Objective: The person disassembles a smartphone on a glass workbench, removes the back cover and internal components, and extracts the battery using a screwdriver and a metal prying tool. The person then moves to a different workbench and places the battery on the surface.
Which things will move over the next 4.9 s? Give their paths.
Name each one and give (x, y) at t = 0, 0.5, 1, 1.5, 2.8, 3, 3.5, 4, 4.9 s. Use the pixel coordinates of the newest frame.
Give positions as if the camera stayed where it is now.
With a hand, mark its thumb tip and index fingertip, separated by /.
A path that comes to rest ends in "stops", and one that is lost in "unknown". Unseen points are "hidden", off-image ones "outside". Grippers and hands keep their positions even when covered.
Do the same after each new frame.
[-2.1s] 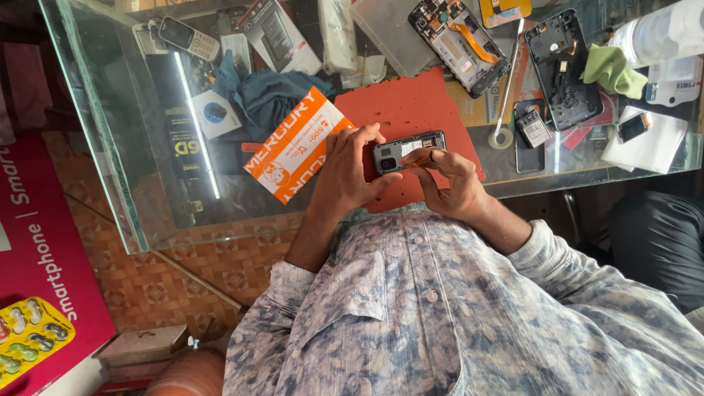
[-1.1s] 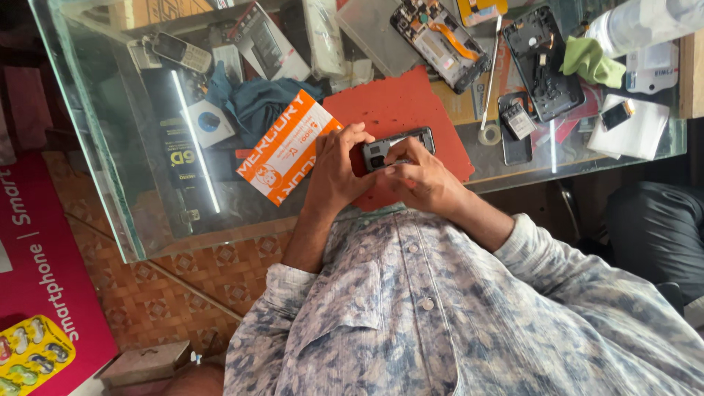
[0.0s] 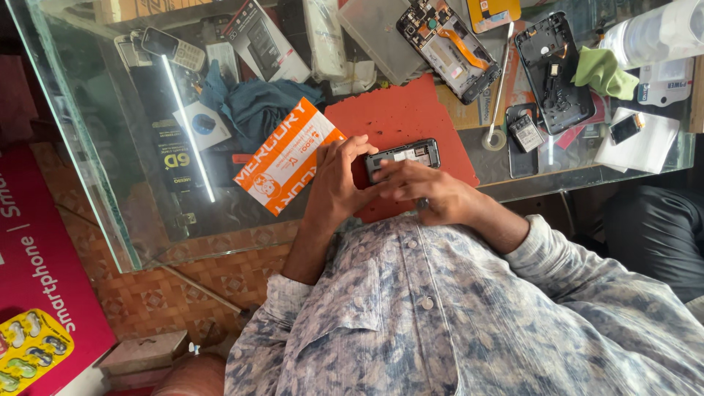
orange screwdriver: (414, 196) (401, 198) (400, 187) (404, 173) (436, 136) (410, 160) (456, 130) (466, 128) (388, 173)
right hand: (416, 203)/(404, 197) (409, 191)/(381, 187) (395, 197)/(405, 192) (392, 179)/(397, 171) (425, 147)/(464, 108) (405, 171)/(431, 144) (440, 138)/(481, 115) (453, 136)/(494, 114) (381, 187)/(393, 164)

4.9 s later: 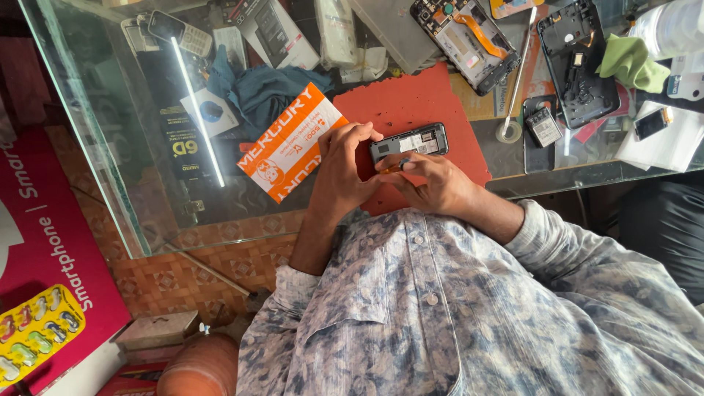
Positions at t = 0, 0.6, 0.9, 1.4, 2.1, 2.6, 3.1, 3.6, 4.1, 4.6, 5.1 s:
orange screwdriver: (396, 167) (393, 181) (391, 181) (388, 182) (383, 182) (390, 163) (384, 173) (384, 170) (384, 167) (472, 112) (463, 107)
left hand: (391, 172)/(368, 127) (387, 169)/(368, 126) (386, 175)/(368, 130) (387, 167)/(367, 129) (397, 170)/(364, 122) (394, 170)/(362, 120) (384, 162)/(360, 114) (390, 168)/(358, 117) (392, 166)/(362, 113) (391, 170)/(373, 129) (390, 169)/(383, 136)
right hand: (388, 181)/(401, 159) (397, 186)/(403, 186) (394, 207)/(385, 201) (395, 210)/(382, 206) (399, 190)/(388, 194) (377, 178)/(377, 170) (388, 187)/(390, 181) (373, 174)/(375, 157) (395, 169)/(388, 162) (458, 124)/(507, 91) (449, 117)/(479, 81)

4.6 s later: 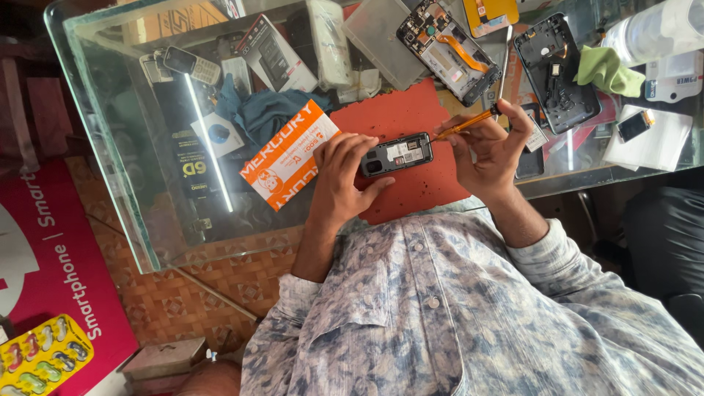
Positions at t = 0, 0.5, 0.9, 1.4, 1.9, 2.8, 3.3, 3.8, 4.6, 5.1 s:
black keypad phone: (396, 154) (396, 159) (395, 170) stops
orange screwdriver: (466, 123) (458, 119) (435, 110) (457, 146) (449, 164) (432, 175) (438, 163) (443, 165) (445, 162) (456, 121)
left hand: (392, 181)/(373, 142) (391, 180)/(383, 148) (391, 191)/(385, 160) stops
right hand: (455, 135)/(498, 103) (446, 129)/(471, 94) (429, 114)/(438, 104) (448, 156)/(488, 124) (440, 169)/(466, 155) (436, 186)/(442, 183) (426, 166)/(444, 149) (430, 177)/(453, 161) (435, 166)/(447, 155) (440, 129)/(449, 105)

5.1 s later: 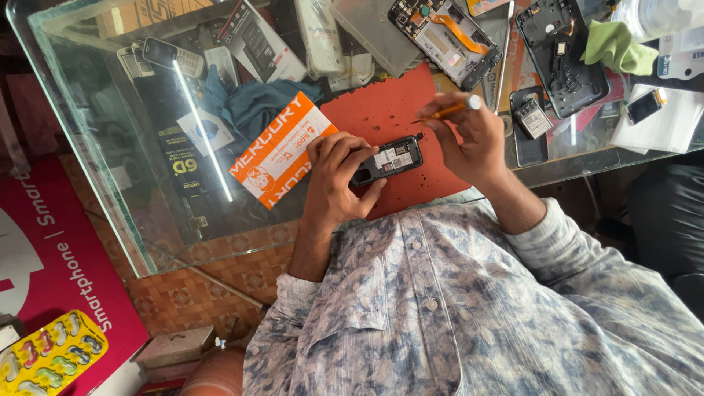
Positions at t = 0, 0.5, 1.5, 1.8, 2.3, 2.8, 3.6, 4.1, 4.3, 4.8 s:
orange screwdriver: (449, 110) (439, 100) (428, 132) (436, 130) (443, 131) (449, 126) (452, 119) (483, 95) (453, 97) (539, 62)
left hand: (382, 182)/(374, 153) (384, 183)/(376, 153) (385, 182)/(376, 153) (385, 184)/(378, 155) (385, 185)/(377, 154) (385, 184)/(377, 153) (386, 182)/(377, 153) (387, 184)/(379, 155) (387, 188)/(380, 157) (399, 188)/(391, 151)
right hand: (433, 119)/(440, 94) (433, 112)/(442, 88) (419, 143)/(432, 132) (415, 137)/(432, 122) (430, 150)/(450, 139) (435, 140)/(440, 128) (416, 144)/(449, 112) (448, 117)/(491, 75) (423, 113)/(427, 97) (493, 93)/(511, 88)

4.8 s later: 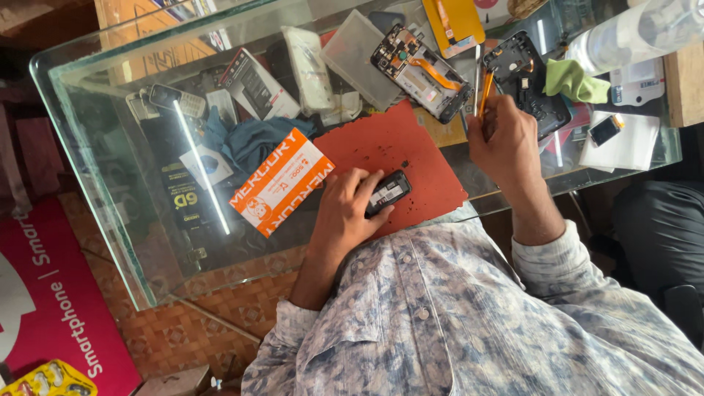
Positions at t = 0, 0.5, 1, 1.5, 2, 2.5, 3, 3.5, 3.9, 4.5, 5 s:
black keypad phone: (382, 195) (371, 186) (362, 187) (357, 187) (348, 183) (354, 182) (353, 179) (367, 188) (374, 189) (369, 190) (373, 195)
orange screwdriver: (484, 97) (468, 138) stops
metal prying tool: (476, 88) (476, 88) (483, 91) (483, 169) (436, 185) (415, 225) (412, 247) (404, 250) (422, 236) (420, 239) (448, 174)
left hand: (389, 209)/(380, 174) (389, 189)/(375, 166) (376, 185)/(362, 167) (370, 182)/(356, 167) (368, 190)/(346, 158) (363, 181)/(348, 159) (356, 175)/(339, 159) (379, 185)/(351, 157) (396, 187)/(363, 161) (392, 188)/(354, 168) (403, 196)/(364, 171)
right hand: (471, 118)/(486, 113) (470, 116)/(487, 117) (474, 129)/(491, 142) (494, 131)/(508, 125) (450, 163)/(452, 160) (424, 190)/(433, 184) (404, 196)/(421, 196) (408, 197)/(428, 197) (405, 187)/(425, 191) (394, 191)/(410, 196) (423, 169)/(435, 175)

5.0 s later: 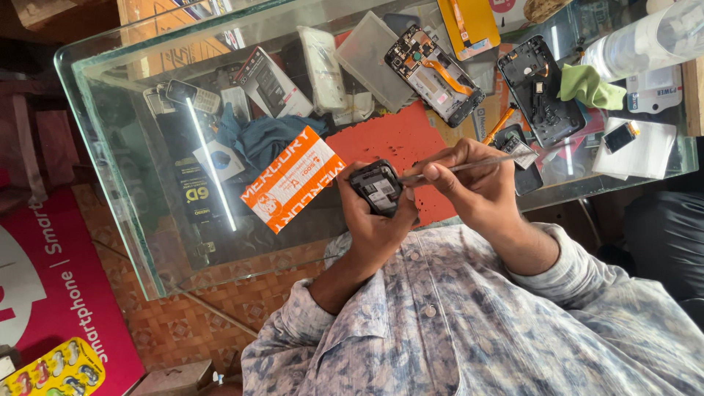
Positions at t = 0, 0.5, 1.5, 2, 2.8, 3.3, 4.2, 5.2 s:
black keypad phone: (381, 191) (383, 193) (370, 194) (371, 192) (396, 177) (385, 169) (365, 175) (390, 188)
metal prying tool: (468, 166) (476, 183) (450, 202) (452, 255) (439, 216) (441, 210) (467, 212) (475, 182)
left hand: (410, 194)/(373, 167) (397, 181)/(385, 164) (353, 175)/(376, 145) (369, 179)/(355, 147) (399, 204)/(367, 147) (422, 217)/(409, 179) (368, 166)/(338, 161) (391, 211)/(356, 149)
right hand: (433, 167)/(444, 174) (437, 176)/(449, 172) (416, 205)/(423, 209) (402, 230)/(424, 231) (425, 226)/(451, 225) (399, 221)/(417, 182) (417, 196)/(416, 187) (432, 194)/(438, 185)

